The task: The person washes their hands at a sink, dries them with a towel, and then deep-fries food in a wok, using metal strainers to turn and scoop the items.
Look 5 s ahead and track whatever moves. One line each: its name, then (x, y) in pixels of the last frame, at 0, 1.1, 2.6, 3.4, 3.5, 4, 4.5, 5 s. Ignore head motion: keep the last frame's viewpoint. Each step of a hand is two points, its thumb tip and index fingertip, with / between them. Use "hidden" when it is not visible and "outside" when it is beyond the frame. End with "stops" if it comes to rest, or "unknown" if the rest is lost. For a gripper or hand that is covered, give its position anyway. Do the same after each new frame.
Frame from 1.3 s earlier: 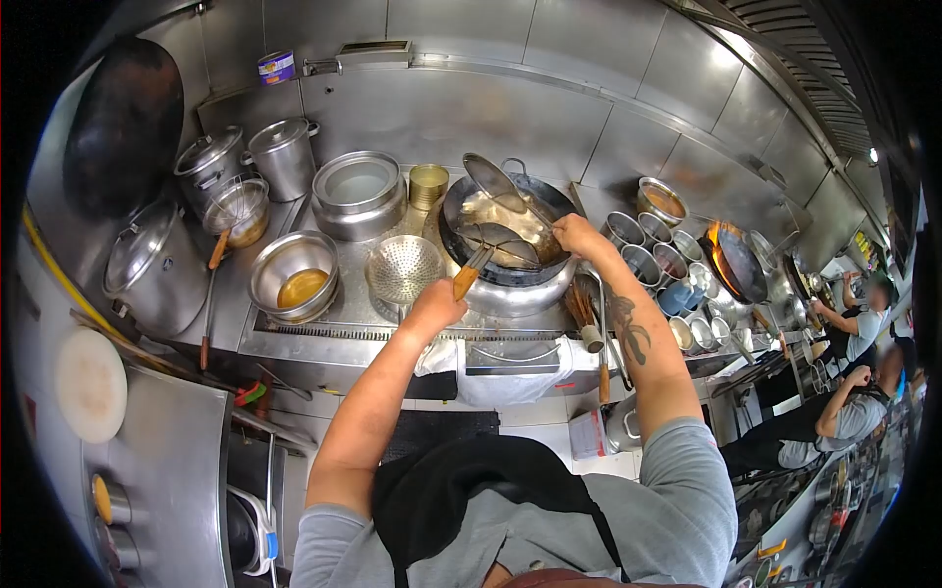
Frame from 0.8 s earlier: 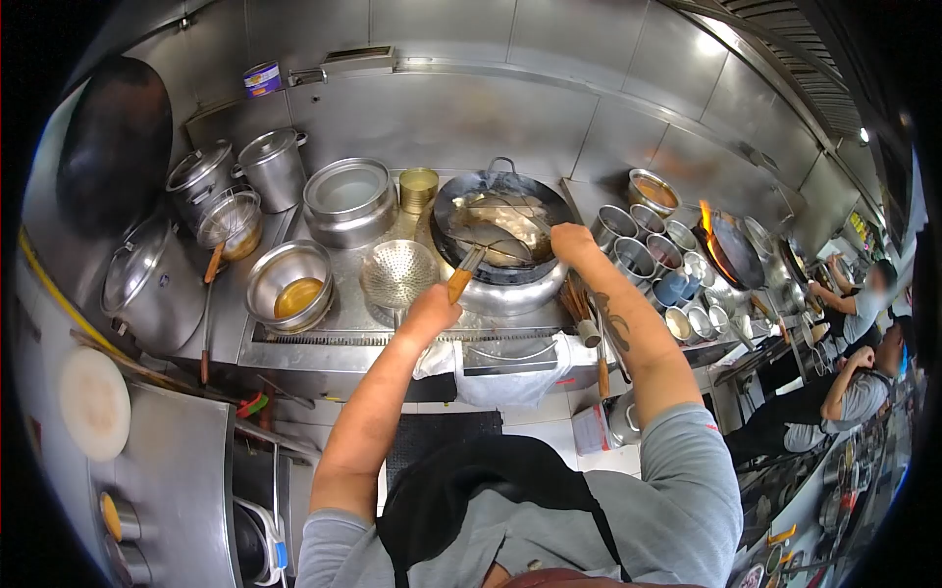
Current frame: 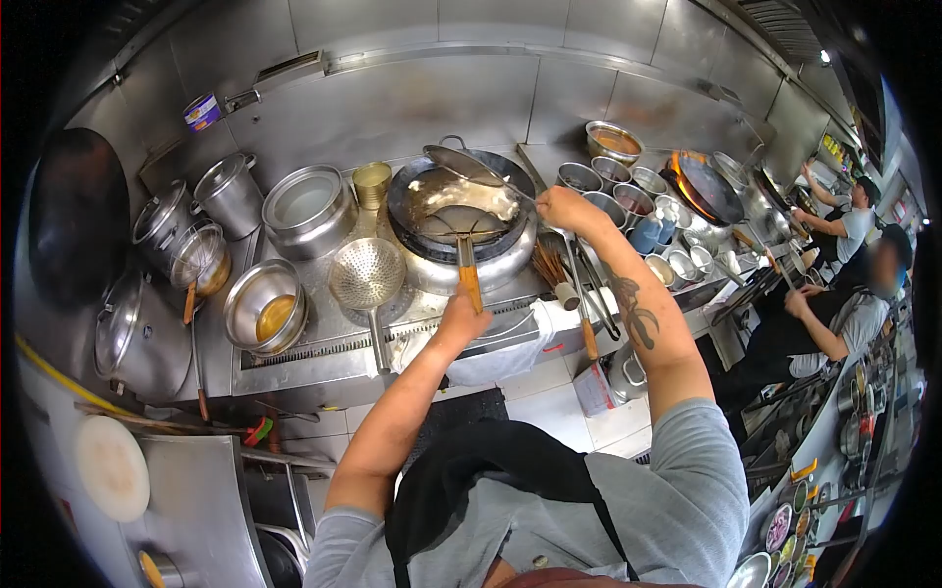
wooden-handled wire strainer: (464, 234) (472, 232) (472, 232) (472, 232) (472, 232) (462, 229) (452, 223) (446, 221)
metal-handled fine mesh skimmer: (468, 166) (486, 173) (522, 163) (468, 182) (459, 197) (443, 204) (488, 152) (492, 188)
left hand: (486, 313)/(464, 289) (484, 380)/(470, 370) (585, 363)/(568, 346) (534, 306)/(518, 283) (512, 304)/(489, 276) (467, 299)/(450, 276) (428, 282)/(423, 264) (406, 276)/(405, 264)
right hand: (541, 210)/(542, 212) (542, 212)/(541, 216) (604, 207)/(596, 208) (564, 207)/(557, 205) (552, 214)/(547, 213) (538, 207)/(537, 207) (563, 187)/(557, 185) (579, 195)/(578, 193)

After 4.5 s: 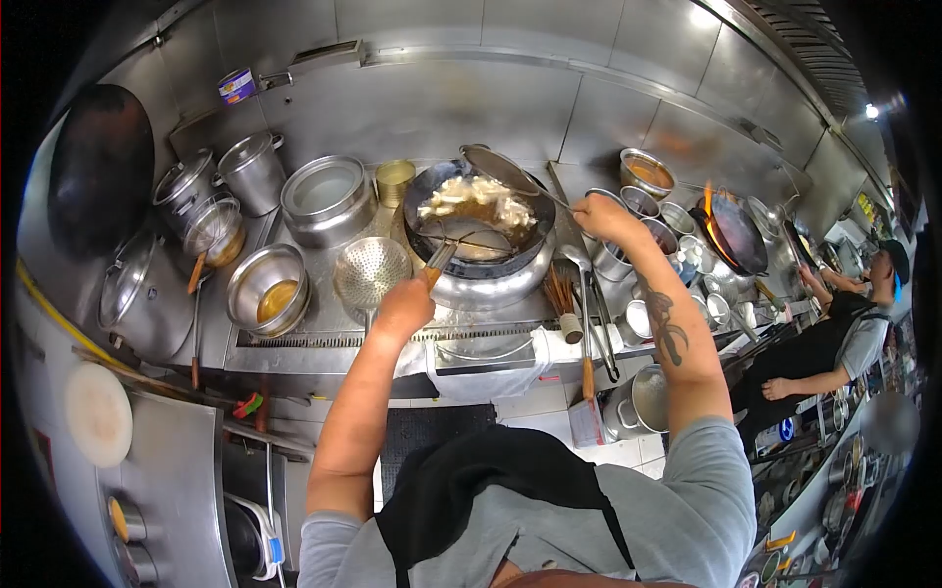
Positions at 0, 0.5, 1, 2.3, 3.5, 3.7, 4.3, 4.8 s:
wooden-handled wire strainer: (461, 238) (453, 235) (448, 236) (441, 233) (445, 229) (448, 226) (461, 245) (469, 246)
metal-handled fine mesh skimmer: (503, 171) (503, 209) (519, 168) (431, 167) (519, 215) (506, 212) (470, 196) (479, 180)
pale fried food pieces: (477, 198) (477, 198) (477, 198) (477, 198) (477, 198) (468, 206) (455, 200) (474, 179)
left hand: (422, 297)/(421, 277) (400, 289)/(402, 275) (392, 289)/(395, 271) (388, 283)/(391, 274) (380, 272)/(388, 256) (386, 272)/(390, 256) (464, 340)/(445, 298) (486, 349)/(467, 311)
right hand: (578, 218)/(573, 215) (593, 229)/(593, 228) (571, 214)/(570, 224) (509, 216)/(506, 224) (589, 242)/(584, 247) (571, 247)/(568, 253) (530, 236)/(523, 238) (542, 231)/(534, 232)

